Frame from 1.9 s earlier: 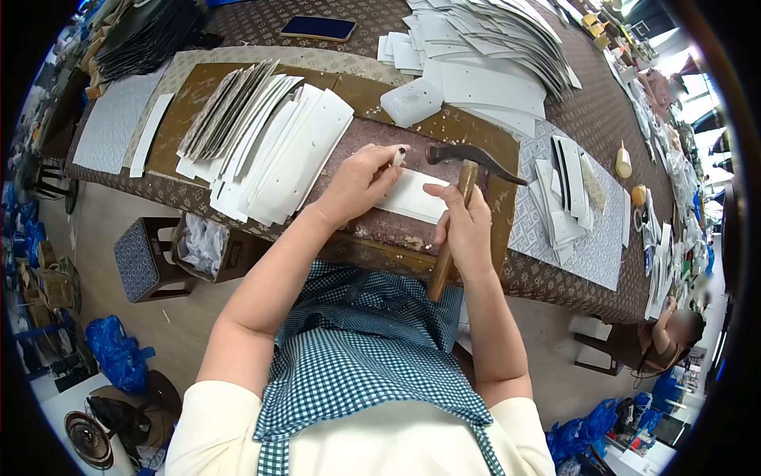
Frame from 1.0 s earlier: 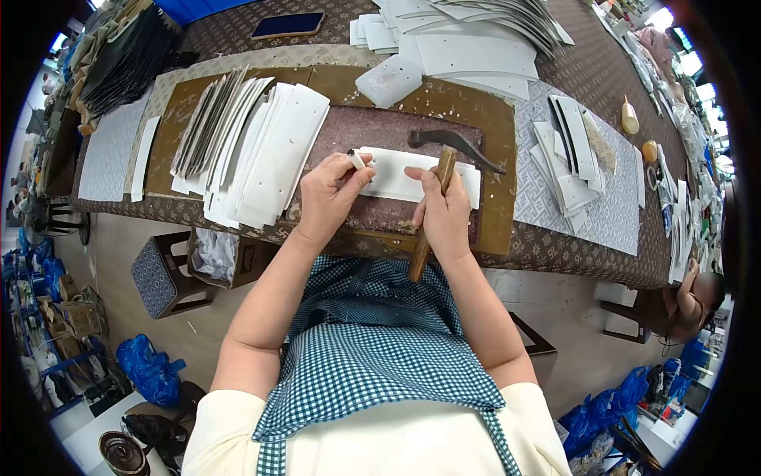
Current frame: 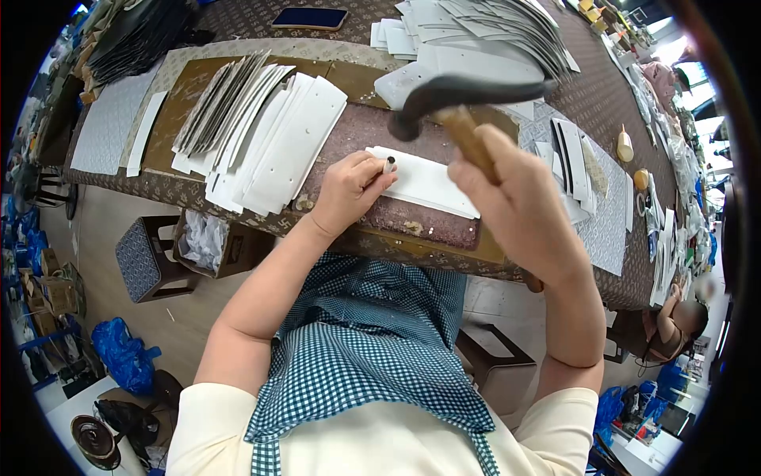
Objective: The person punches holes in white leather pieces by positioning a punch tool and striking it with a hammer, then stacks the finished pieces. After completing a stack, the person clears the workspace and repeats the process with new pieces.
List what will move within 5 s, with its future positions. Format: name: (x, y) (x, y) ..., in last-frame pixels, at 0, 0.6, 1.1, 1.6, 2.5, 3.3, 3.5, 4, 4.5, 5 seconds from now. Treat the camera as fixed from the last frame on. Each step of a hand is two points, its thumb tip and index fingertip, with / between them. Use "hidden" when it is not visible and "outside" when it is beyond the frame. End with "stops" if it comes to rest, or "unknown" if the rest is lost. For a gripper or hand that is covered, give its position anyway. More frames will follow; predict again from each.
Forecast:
wooden-handled hammer: (478, 155) (510, 198) (502, 211) (503, 216) (544, 198) (526, 220) (505, 224) stops
white-wrapped hole punch: (389, 165) (388, 164) (378, 141) (473, 162) (480, 172) (482, 172) (478, 166) (464, 178) (468, 186) (474, 187)
left hand: (392, 177)/(386, 170) (396, 177)/(396, 167) (396, 148)/(386, 148) (477, 175)/(477, 168) (479, 183)/(480, 175) (479, 182)/(483, 173) (478, 181)/(475, 174) (467, 192)/(465, 185) (471, 199)/(473, 190) (475, 201)/(473, 195)
right hand: (459, 166)/(473, 172) (499, 189)/(491, 193) (496, 199)/(486, 202) (497, 206)/(489, 206) (532, 198)/(537, 207) (519, 209)/(509, 212) (500, 211)/(490, 213) stops

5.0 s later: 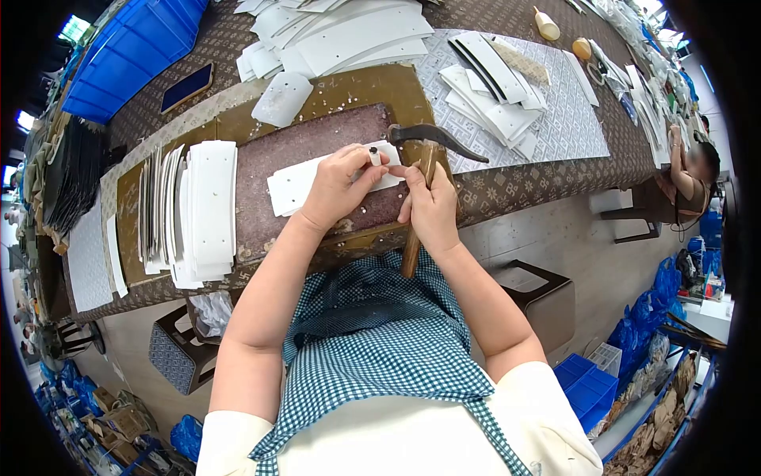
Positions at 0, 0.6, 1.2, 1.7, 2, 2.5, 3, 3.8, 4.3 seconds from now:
wooden-handled hammer: (426, 175) (448, 141) (448, 165) (426, 175) (424, 177) (421, 179) (422, 183) (449, 171) (453, 170)
white-wrapped hole punch: (375, 157) (385, 159) (383, 159) (376, 154) (298, 153) (272, 183) (276, 179) (402, 39) (244, 181)
bundle of white leather strips: (334, 178) (338, 177) (339, 177) (336, 176) (344, 170) (344, 165) (337, 172) (476, 36) (516, 72)
left hand: (382, 170)/(377, 165) (385, 172)/(379, 168) (383, 172)/(372, 171) (383, 169)/(376, 163) (312, 148)/(316, 145) (278, 189)/(270, 169) (291, 194)/(271, 171) (430, 30)/(426, 26) (265, 173)/(260, 160)
right hand: (412, 167)/(409, 174) (425, 155)/(442, 148) (434, 173)/(441, 167) (413, 164)/(412, 169) (410, 167)/(409, 174) (406, 170)/(405, 173) (411, 171)/(408, 176) (436, 166)/(434, 172) (438, 167)/(433, 164)

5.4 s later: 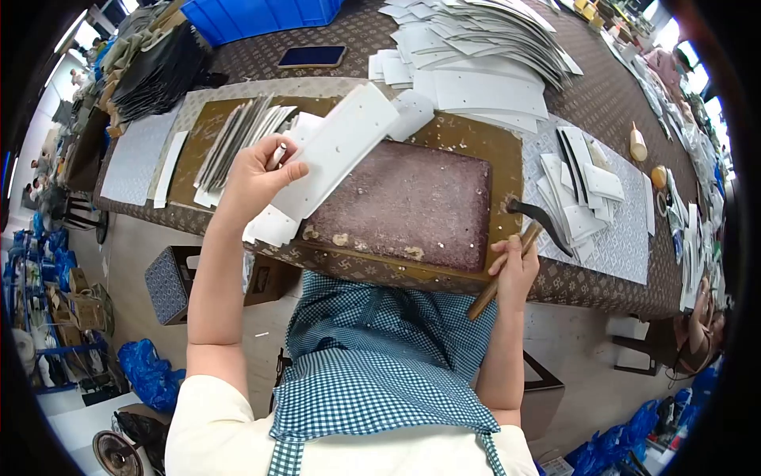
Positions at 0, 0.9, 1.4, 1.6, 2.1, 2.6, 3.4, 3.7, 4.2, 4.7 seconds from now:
wooden-handled hammer: (522, 244) (505, 239) (494, 233) stops
white-wrapped hole punch: (277, 156) (421, 196) (432, 209) (431, 208) (427, 210) (426, 204) (429, 214) (419, 182) (386, 249) (381, 289)
bundle of white leather strips: (333, 149) (435, 209) (431, 208) (431, 208) (433, 208) (433, 207) (435, 208) (438, 208) (431, 208) (428, 207)
left hand: (308, 167)/(295, 160) (427, 205)/(428, 197) (434, 215)/(431, 207) (435, 212)/(430, 204) (433, 213)/(435, 207) (431, 205)/(431, 201) (432, 211)/(432, 205) (431, 183)/(432, 179) (410, 250)/(403, 256) (384, 294)/(394, 285)
right hand: (516, 236)/(510, 236) (495, 229)/(491, 229) (486, 223)/(482, 227) stops

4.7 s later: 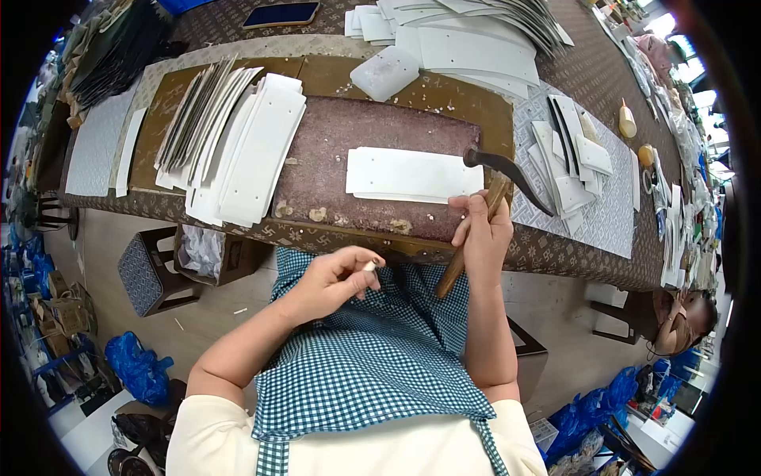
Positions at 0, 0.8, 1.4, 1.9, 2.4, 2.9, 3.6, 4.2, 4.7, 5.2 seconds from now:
wooden-handled hammer: (490, 205) (455, 186) (452, 187) (480, 105) (486, 95) (444, 182) (445, 185) (606, 102) (675, 113) (501, 192)
white-wrapped hole punch: (367, 269) (338, 137) (367, 136) (379, 139) (379, 139) (376, 136) (358, 161) (376, 166) stops
left hand: (371, 275)/(380, 263) (351, 144)/(351, 141) (376, 149)/(374, 142) (381, 153)/(374, 147) (381, 153)/(377, 148) (383, 150)/(378, 142) (371, 174)/(367, 163) (381, 178)/(374, 173) (382, 182)/(372, 177) (383, 184)/(380, 171)
right hand: (479, 195)/(472, 196) (441, 178)/(437, 182) (437, 180)/(434, 184) (434, 127)/(451, 131) (437, 105)/(445, 115) (433, 169)/(426, 179) (433, 174)/(428, 181) (586, 129)/(540, 109) (664, 105)/(589, 74) (494, 181)/(484, 183)

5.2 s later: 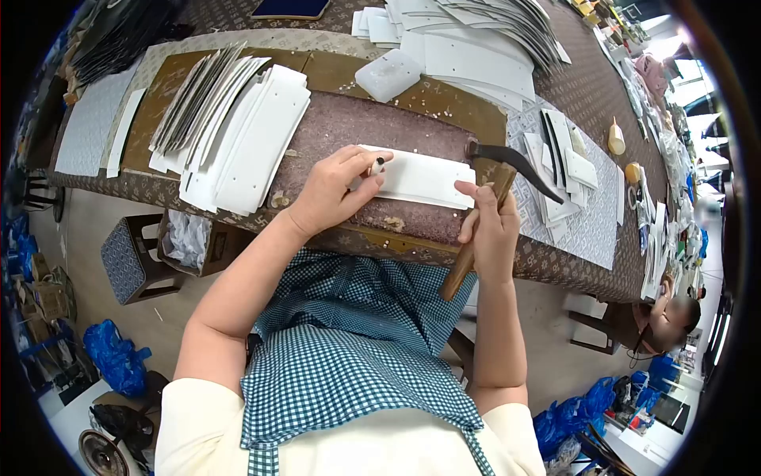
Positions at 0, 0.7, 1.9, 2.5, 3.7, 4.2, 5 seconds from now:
wooden-handled hammer: (493, 196) (490, 215) (539, 196) (545, 209) (494, 216) (615, 211) (533, 223)
white-wrapped hole punch: (377, 167) (459, 146) (473, 159) (475, 158) (462, 173) (473, 182) (471, 183)
bundle of white leather strips: (414, 178) (397, 177) stops
left hand: (382, 181)/(380, 169) (465, 161)/(464, 155) (470, 172)/(467, 165) (472, 171)/(469, 166) (464, 189)/(467, 180) (470, 196)/(465, 188) (469, 196)/(466, 187)
right hand: (488, 186)/(478, 188) (485, 202)/(478, 202) (527, 193)/(531, 201) (533, 203)/(527, 214) (489, 204)/(481, 206) (602, 204)/(587, 204) (518, 218)/(522, 217)

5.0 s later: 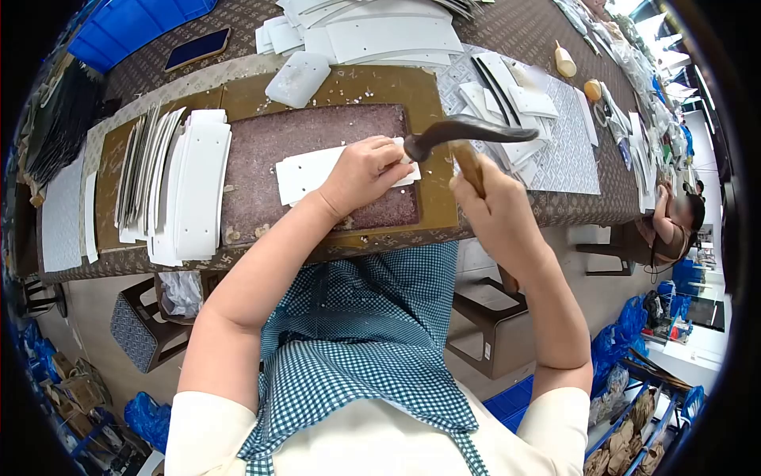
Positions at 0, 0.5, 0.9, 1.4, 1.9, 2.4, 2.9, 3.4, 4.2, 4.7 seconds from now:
wooden-handled hammer: (476, 176) (435, 184) (434, 183) (457, 189) (458, 189) (457, 187) (449, 177) (461, 179) (482, 161) (386, 133)
white-wrapped hole punch: (404, 156) (386, 158) (331, 146) (308, 159) (381, 105) (501, 57) (223, 165) (176, 188) (341, 135) (270, 148)
bundle of white leather strips: (346, 171) (332, 168) (336, 168) (341, 170) (414, 110) (516, 97) stops
bundle of white leather strips: (201, 190) (201, 190) (201, 190) (201, 190) (201, 190) (201, 190) (201, 190) (198, 181) (345, 168) (336, 167)
left hand: (406, 169)/(400, 162) (395, 155)/(399, 154) (336, 151)/(339, 139) (322, 176)/(301, 155) (408, 116)/(394, 103) (518, 69)/(509, 64) (239, 164)/(236, 157) (201, 193)/(172, 182) (343, 155)/(340, 141) (278, 151)/(278, 139)
right hand: (454, 177)/(463, 174) (428, 167)/(425, 176) (431, 171)/(427, 169) (456, 175)/(443, 176) (456, 177)/(444, 179) (454, 177)/(441, 180) (443, 164)/(434, 168) (457, 193)/(444, 186) (454, 190)/(450, 188) (365, 164)/(368, 166)

